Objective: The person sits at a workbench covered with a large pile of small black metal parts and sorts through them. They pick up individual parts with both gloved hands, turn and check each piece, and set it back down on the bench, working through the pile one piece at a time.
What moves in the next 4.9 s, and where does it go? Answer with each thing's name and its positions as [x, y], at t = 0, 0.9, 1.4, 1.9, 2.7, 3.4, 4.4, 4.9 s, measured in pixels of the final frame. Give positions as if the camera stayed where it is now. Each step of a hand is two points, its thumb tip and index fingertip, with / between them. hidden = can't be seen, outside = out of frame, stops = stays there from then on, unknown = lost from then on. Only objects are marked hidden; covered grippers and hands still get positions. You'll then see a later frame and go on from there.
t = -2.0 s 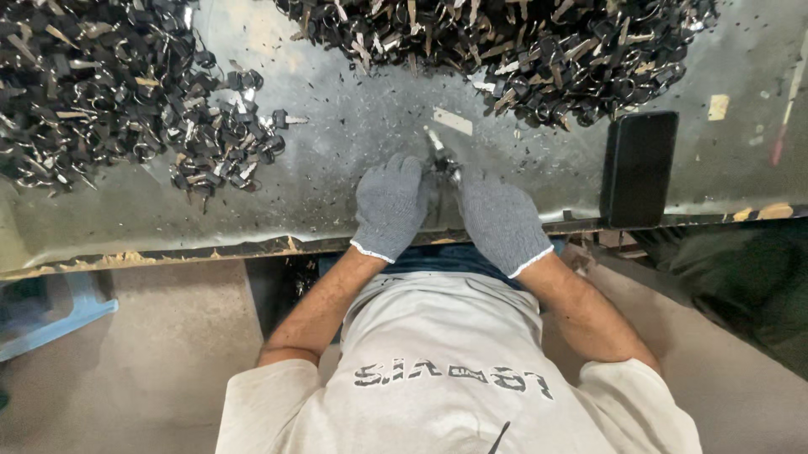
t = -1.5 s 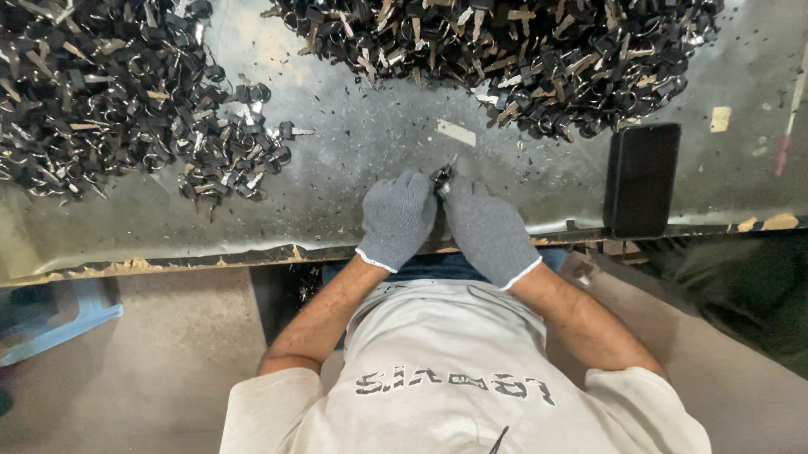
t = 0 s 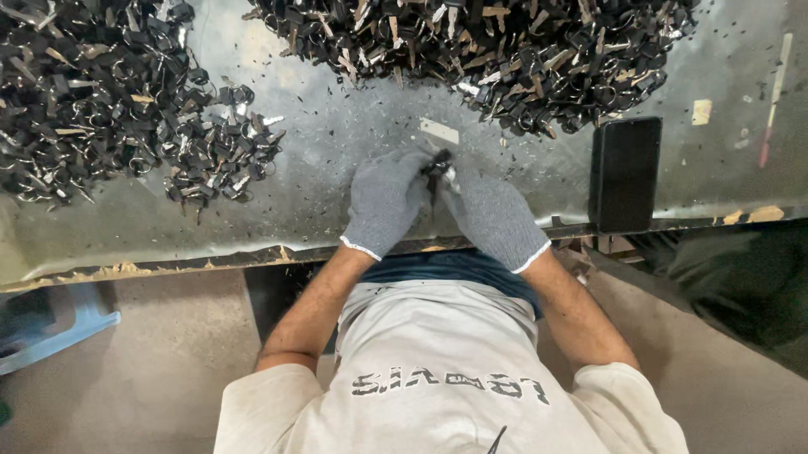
black-headed keys on a ring: [438, 165] [434, 153] [438, 157] [431, 152] [435, 147] [434, 149] [444, 156] [442, 150]
left hand: [422, 183]/[429, 159] [426, 178]/[411, 140] [439, 164]/[439, 151] [423, 177]/[425, 149] [426, 172]/[424, 158] [415, 174]/[422, 146] [428, 188]/[420, 190] [428, 181]/[422, 168]
right hand: [447, 191]/[455, 171] [451, 184]/[462, 160] [425, 228]/[431, 196] [439, 186]/[451, 150] [451, 186]/[461, 172] [452, 187]/[454, 158] [440, 196]/[448, 182] [452, 188]/[461, 168]

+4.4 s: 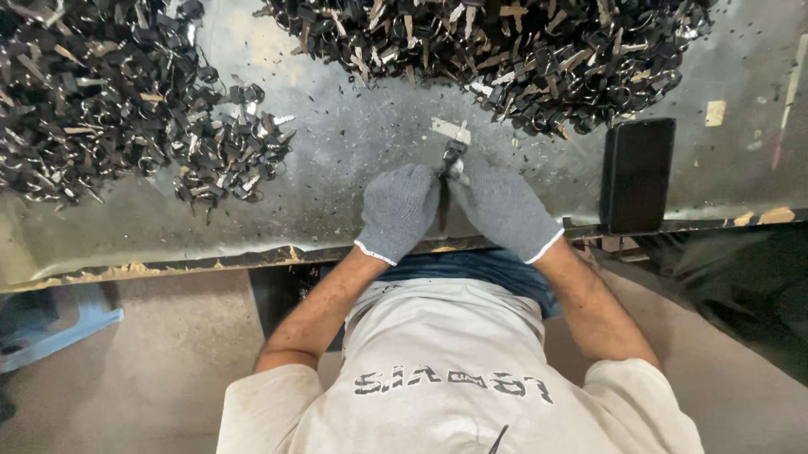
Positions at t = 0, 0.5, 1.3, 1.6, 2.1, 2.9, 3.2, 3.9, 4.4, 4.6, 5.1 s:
black-headed keys on a ring: [452, 154] [450, 148] [447, 150] [319, 162] [264, 195] stops
black-headed keys on a ring: [486, 90] [486, 90] [486, 90] [486, 90] [490, 151] [442, 142] [445, 149] [448, 156] [455, 148] stops
left hand: [436, 186]/[427, 187] [435, 178]/[429, 165] [428, 177]/[434, 145] [396, 154]/[400, 151] [479, 160]/[480, 143] [435, 176]/[439, 153] [434, 170]/[438, 153] [432, 177]/[436, 160] [435, 175]/[439, 148] [429, 178]/[435, 147] [430, 177]/[430, 160]
right hand: [447, 194]/[455, 180] [459, 186]/[469, 166] [460, 184]/[466, 172] [450, 189]/[461, 153] [471, 223]/[476, 207] [457, 186]/[456, 164] [474, 173]/[478, 161] [464, 178]/[475, 164] [452, 177]/[469, 152] [461, 190]/[465, 158] [455, 180]/[468, 157]

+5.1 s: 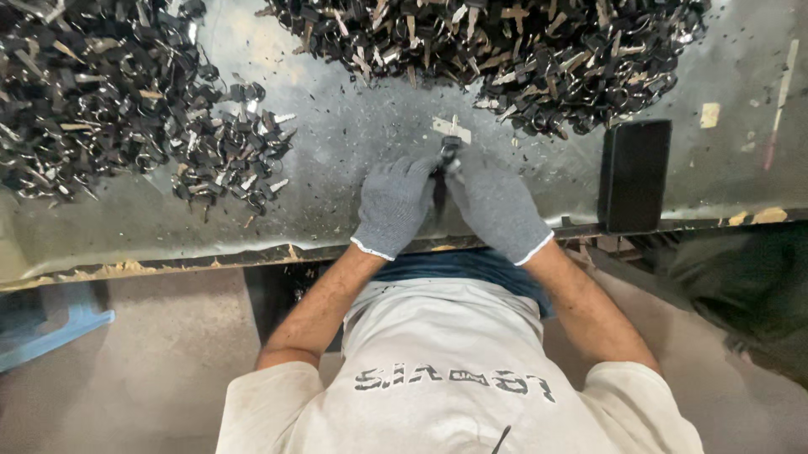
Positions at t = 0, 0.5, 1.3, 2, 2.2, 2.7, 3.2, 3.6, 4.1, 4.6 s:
black-headed keys on a ring: [449, 149] [438, 158] [442, 165] [448, 149] [447, 151] [447, 154] [442, 148] [438, 147] [449, 162] [322, 140]
small metal trimming blade: [452, 168] [447, 183] [453, 176] [457, 165] [446, 173] [449, 166] [452, 160] [446, 166] [443, 185] [451, 184]
left hand: [429, 180]/[429, 163] [433, 190]/[428, 185] [430, 174]/[437, 151] [425, 178]/[428, 160] [424, 185]/[429, 164] [426, 186]/[433, 167] [429, 178]/[428, 142] [424, 182]/[424, 150] [428, 195]/[420, 196] [404, 158]/[399, 156]
right hand: [454, 182]/[466, 161] [437, 204]/[449, 178] [458, 197]/[475, 180] [453, 178]/[465, 149] [460, 189]/[462, 166] [465, 184]/[468, 173] [449, 183]/[459, 165] [441, 185]/[450, 173] [446, 201]/[455, 180] [452, 201]/[467, 179]

